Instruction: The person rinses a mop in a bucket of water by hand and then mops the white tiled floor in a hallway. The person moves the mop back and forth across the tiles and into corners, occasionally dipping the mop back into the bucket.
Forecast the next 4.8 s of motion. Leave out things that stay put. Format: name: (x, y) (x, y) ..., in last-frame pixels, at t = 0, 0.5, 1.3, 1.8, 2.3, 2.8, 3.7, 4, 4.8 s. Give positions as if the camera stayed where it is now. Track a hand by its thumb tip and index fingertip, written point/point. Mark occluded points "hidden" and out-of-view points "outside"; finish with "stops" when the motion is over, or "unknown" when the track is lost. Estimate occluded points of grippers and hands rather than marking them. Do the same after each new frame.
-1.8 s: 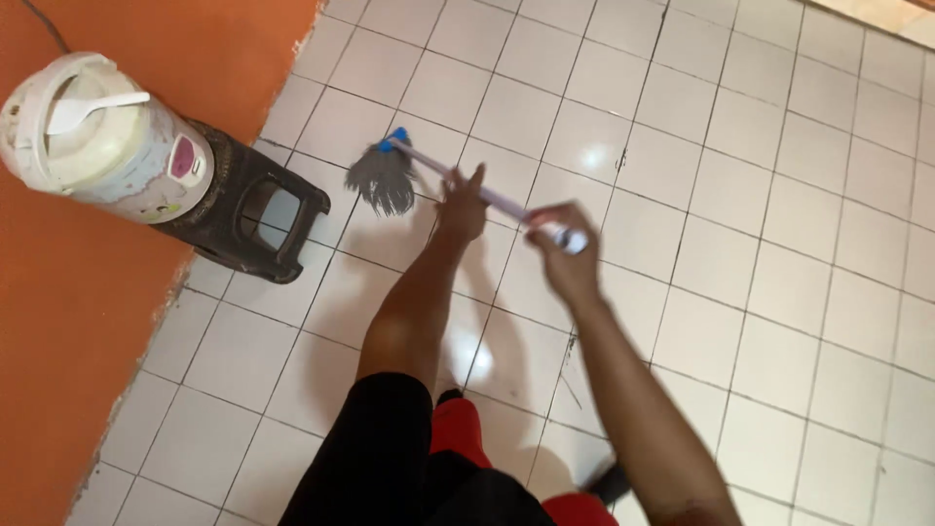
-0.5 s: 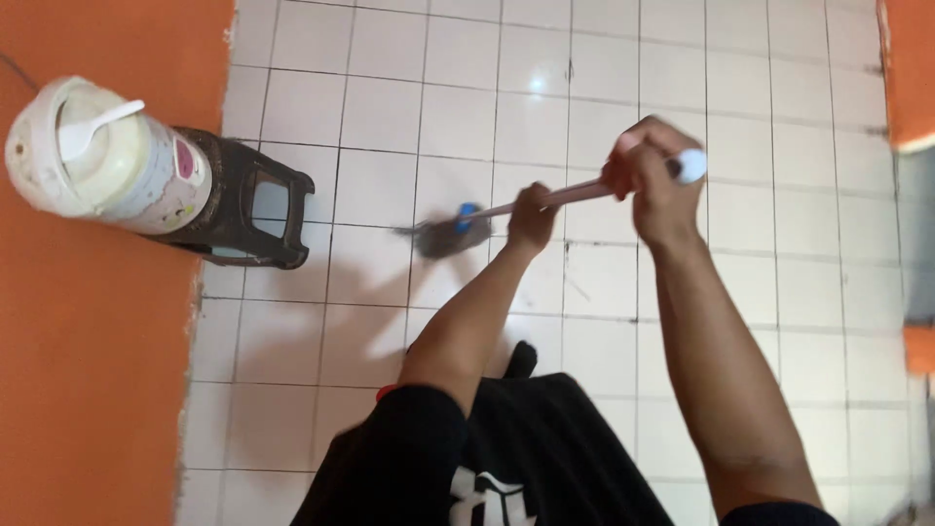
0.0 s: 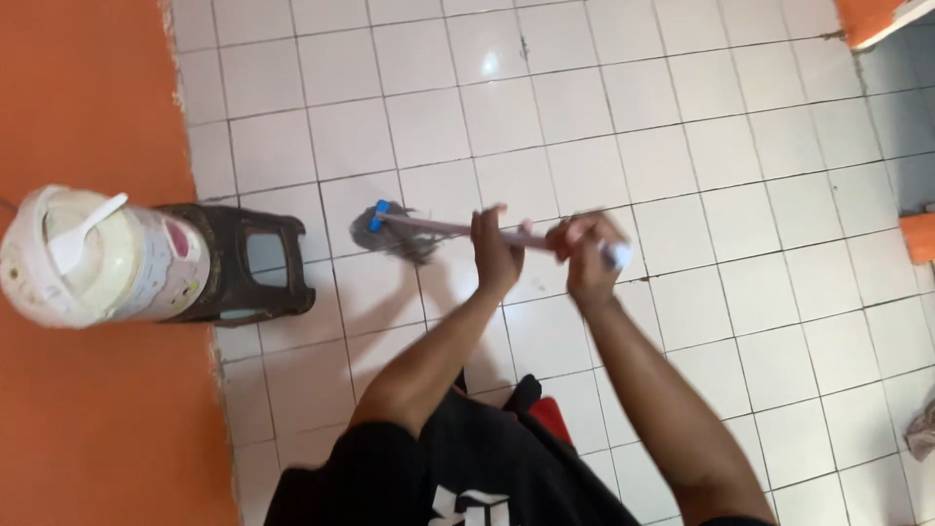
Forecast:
string mop with long pale handle and blue collar: (462, 229) (472, 143) (509, 181) (610, 254) (614, 233) (488, 232) (435, 248) (569, 245) (817, 346)
left hand: (524, 222)/(503, 210) (528, 178)/(515, 162) (571, 207)/(550, 206) (613, 271)/(587, 275) (601, 237)/(586, 232) (484, 232)/(476, 227) (435, 245)/(423, 239) (559, 241)/(554, 234) (773, 342)/(757, 336)
right hand: (586, 233)/(575, 241) (544, 168)/(538, 172) (612, 189)/(604, 197) (691, 185)/(678, 211) (732, 213)/(720, 222) (574, 184)/(566, 193) (498, 211)/(489, 216) (667, 210)/(653, 211) outside

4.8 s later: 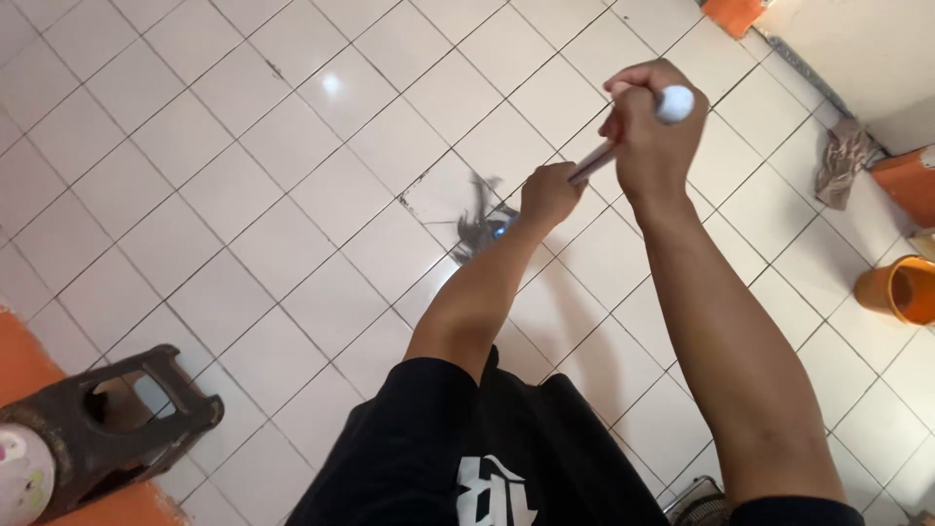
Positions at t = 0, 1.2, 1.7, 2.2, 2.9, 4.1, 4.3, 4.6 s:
string mop with long pale handle and blue collar: (584, 169) outside outside outside outside outside outside outside
left hand: (587, 178)/(575, 181) (584, 44)/(584, 41) (555, 18)/outside outside outside outside outside outside
right hand: (624, 92)/(610, 100) outside outside outside outside outside outside outside

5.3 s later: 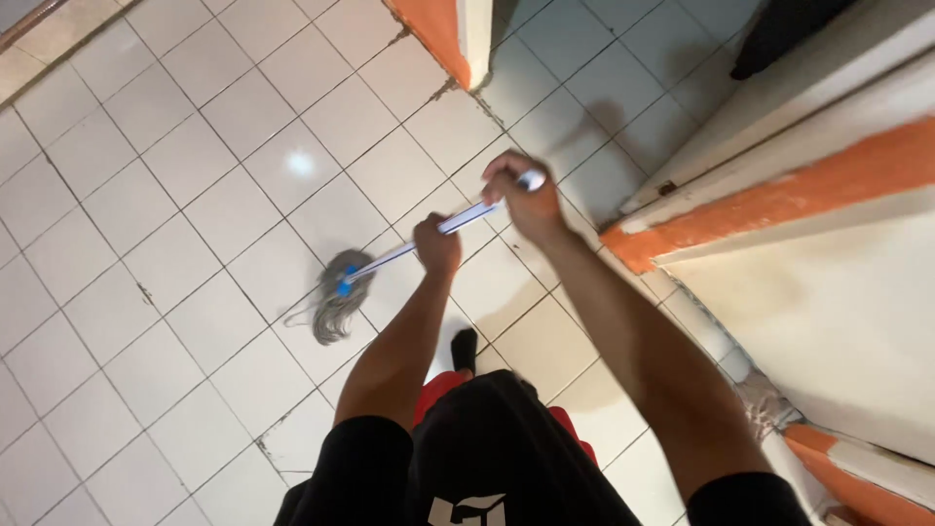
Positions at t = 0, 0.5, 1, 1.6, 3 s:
string mop with long pale handle and blue collar: (453, 222) (614, 233) (440, 327) (566, 362) outside
left hand: (452, 217)/(448, 224) (617, 225)/(604, 223) (436, 319)/(428, 309) (563, 337)/(559, 317) outside
right hand: (493, 179)/(487, 179) (658, 216)/(646, 210) (487, 302)/(481, 306) (623, 405)/(609, 408) unknown

